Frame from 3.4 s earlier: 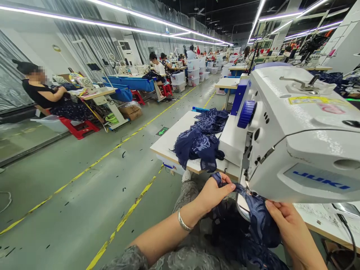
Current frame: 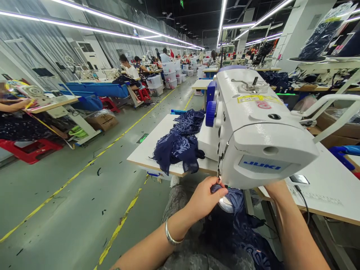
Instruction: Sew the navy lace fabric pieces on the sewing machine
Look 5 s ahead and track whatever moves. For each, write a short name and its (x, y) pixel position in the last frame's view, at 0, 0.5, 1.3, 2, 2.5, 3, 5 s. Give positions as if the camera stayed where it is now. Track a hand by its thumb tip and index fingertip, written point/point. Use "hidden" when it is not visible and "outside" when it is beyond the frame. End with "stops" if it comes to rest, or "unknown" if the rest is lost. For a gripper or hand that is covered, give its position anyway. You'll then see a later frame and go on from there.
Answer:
left hand: (227, 190)/(227, 181) (227, 190)/(227, 181) (230, 188)/(229, 184) (229, 186)/(227, 178) (224, 182)/(221, 177) (223, 181)/(219, 180) (205, 186)/(202, 191)
right hand: (251, 166)/(251, 168) (248, 186)/(245, 183) (240, 194)/(235, 190) (235, 187)/(229, 186) (244, 187)/(239, 179) (244, 188)/(240, 181) (243, 193)/(243, 192)

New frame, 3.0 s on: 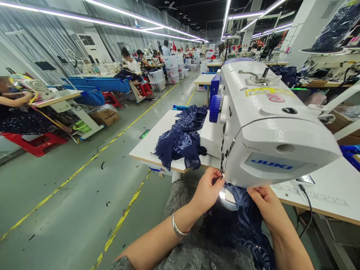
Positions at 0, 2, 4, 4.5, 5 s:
navy lace fabric bunch: (241, 216) (243, 216) outside outside outside
left hand: (226, 178)/(222, 177) (207, 183)/(203, 188) unknown
right hand: (247, 185)/(243, 178) (246, 191)/(246, 190) outside outside outside

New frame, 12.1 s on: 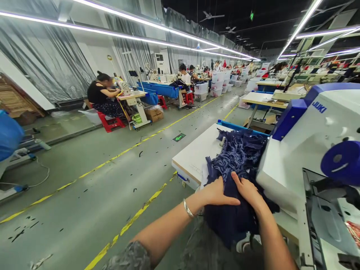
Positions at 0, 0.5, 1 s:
pile of navy lace pieces: (236, 180) (237, 182) (238, 188)

